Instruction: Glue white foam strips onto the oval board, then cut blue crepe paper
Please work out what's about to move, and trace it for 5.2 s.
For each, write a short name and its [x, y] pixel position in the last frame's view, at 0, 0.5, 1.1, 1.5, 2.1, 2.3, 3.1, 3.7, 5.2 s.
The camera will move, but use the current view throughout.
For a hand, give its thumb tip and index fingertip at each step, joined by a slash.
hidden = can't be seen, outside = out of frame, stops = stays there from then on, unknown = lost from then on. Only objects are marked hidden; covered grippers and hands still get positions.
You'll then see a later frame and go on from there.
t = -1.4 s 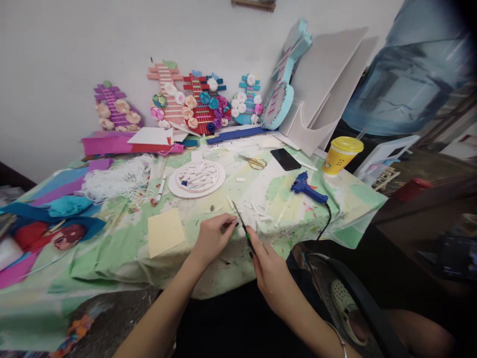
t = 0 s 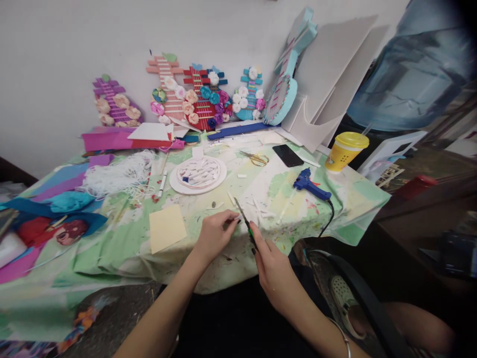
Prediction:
green utility knife: [250, 232] [249, 232] [249, 231] [249, 231] [249, 236] [249, 236] [249, 239] [250, 241] [254, 248]
right hand: [261, 253]/[251, 223] [260, 253]/[251, 223] [260, 254]/[249, 223] [259, 254]/[248, 224] [261, 258]/[249, 228] [260, 256]/[249, 226] [262, 262]/[250, 230] [265, 266]/[251, 233] [273, 276]/[257, 241]

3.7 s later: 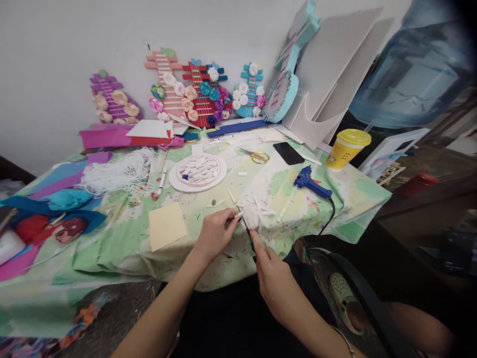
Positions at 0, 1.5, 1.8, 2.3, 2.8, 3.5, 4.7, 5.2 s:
green utility knife: [250, 239] [254, 247] [258, 242] [278, 217] [271, 179] [267, 169] [264, 165] [264, 165]
blue hot glue gun: [306, 179] [306, 179] [306, 179] [306, 179] [306, 179] [306, 179] [307, 184] [317, 176]
small white foam piece: [239, 215] [238, 214] [225, 205] [226, 199] [228, 164] [234, 143] [211, 166] hidden
left hand: [239, 217]/[241, 219] [237, 217]/[239, 216] [228, 207]/[225, 206] [223, 201]/[222, 202] [234, 158]/[232, 159] [231, 132]/[229, 134] [216, 166]/[218, 164] [182, 159]/[184, 162]
right hand: [265, 264]/[251, 230] [274, 273]/[257, 239] [274, 265]/[260, 234] [283, 235]/[276, 209] [280, 202]/[269, 182] [279, 199]/[265, 184] [316, 190]/[320, 192] [319, 185]/[322, 184]

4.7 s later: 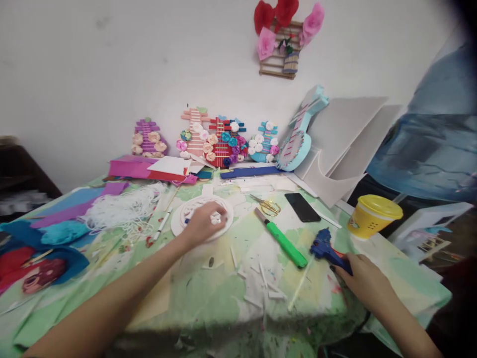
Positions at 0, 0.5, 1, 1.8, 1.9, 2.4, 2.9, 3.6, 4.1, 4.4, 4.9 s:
blue hot glue gun: [326, 250] [337, 244] [309, 232] [260, 212] [259, 212] [261, 215] [264, 215] [276, 204] [277, 204] [277, 205] [278, 197]
white oval board covered in foam strips: [200, 217] [207, 217] [232, 224] stops
small white foam piece: [216, 218] hidden hidden [225, 217] [225, 217] [223, 215] [224, 215] [218, 210] [221, 209] [221, 208] hidden
left hand: [222, 218]/[225, 215] [189, 202]/[190, 204] [205, 213]/[206, 213] [224, 220]/[225, 216] [226, 221]/[227, 216] [223, 217]/[224, 213] [222, 217]/[223, 213] [217, 211]/[220, 210] [219, 210]/[224, 213] [217, 213]/[225, 215] [220, 212]/[224, 210]

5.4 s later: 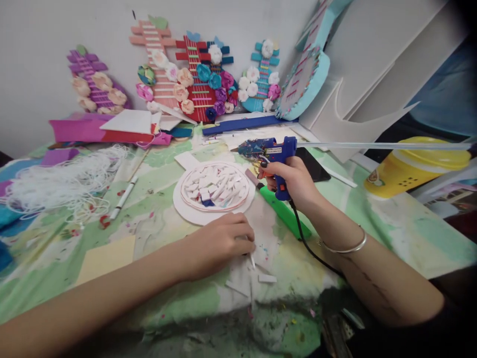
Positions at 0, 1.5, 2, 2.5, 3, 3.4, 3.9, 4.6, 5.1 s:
blue hot glue gun: [272, 151] [273, 150] [273, 150] [275, 156] [265, 170] [264, 173] [267, 170] [287, 150] [289, 148]
short white foam strip: [267, 278] hidden hidden [209, 175] [210, 178] [211, 182] [212, 182] [198, 167] [212, 170]
left hand: [245, 245]/[256, 255] [262, 267]/[258, 268] [256, 260]/[257, 260] [210, 177]/[208, 176] [211, 181]/[211, 182] [209, 179]/[208, 181] [211, 181]/[213, 184] [199, 170]/[197, 169] [211, 171]/[212, 170]
right hand: [264, 168]/[265, 175] [265, 169]/[266, 175] [266, 169]/[265, 175] [264, 176]/[266, 179] [259, 189]/[260, 187] [256, 191]/[255, 187] [256, 190]/[249, 177] [272, 168]/[272, 171] [275, 164]/[276, 169]

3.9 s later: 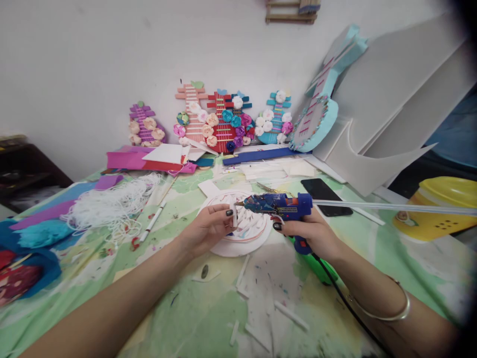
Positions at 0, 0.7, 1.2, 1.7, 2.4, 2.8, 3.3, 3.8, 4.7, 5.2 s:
blue hot glue gun: [286, 207] [305, 190] [306, 187] [305, 189] [305, 189] [307, 188] [306, 188] [306, 188] [299, 192] [281, 211]
short white foam strip: [235, 215] [223, 200] [232, 201] [231, 198] [234, 202] hidden hidden hidden hidden hidden
thin white foam strip: [243, 271] [243, 271] [243, 271] [243, 271] [243, 271] [243, 271] [243, 271] [243, 271] [241, 263] [231, 225]
left hand: [234, 213]/[235, 216] [224, 202]/[221, 201] [231, 201]/[232, 200] [231, 203]/[234, 202] [232, 202]/[235, 206] [233, 204]/[234, 210] [238, 216]/[241, 202] [240, 217]/[243, 205] [234, 259]/[236, 261] [229, 224]/[228, 224]
right hand: [277, 226]/[270, 212] [291, 206]/[291, 208] [294, 201]/[294, 206] [293, 203]/[301, 212] [293, 203]/[301, 211] [292, 203]/[300, 211] [292, 203]/[301, 212] [293, 203]/[301, 212] [287, 208]/[294, 214] [276, 229]/[272, 222]

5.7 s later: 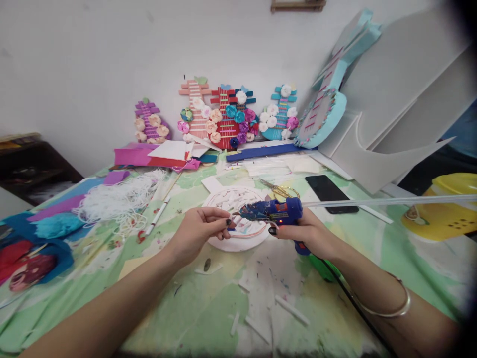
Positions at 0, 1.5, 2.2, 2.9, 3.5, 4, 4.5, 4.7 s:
blue hot glue gun: [278, 212] [291, 195] [291, 196] [291, 195] [289, 196] [286, 201] [282, 210] [282, 209]
thin white foam strip: [233, 219] [229, 196] [233, 200] hidden hidden hidden hidden hidden
thin white foam strip: [209, 271] [209, 271] [209, 271] [209, 271] [207, 271] [220, 224] [228, 212] [225, 212]
left hand: [232, 222]/[232, 218] [224, 196]/[227, 202] [231, 200]/[231, 206] [221, 198]/[230, 197] [202, 274]/[203, 271] [220, 232]/[218, 234] [228, 216]/[228, 215] [225, 215]/[225, 215]
right hand: [275, 230]/[271, 222] [283, 209]/[286, 209] [280, 209]/[271, 188] [281, 209]/[274, 201] [279, 215]/[289, 220] [276, 218]/[274, 210] [273, 227]/[260, 210] [273, 226]/[260, 207]

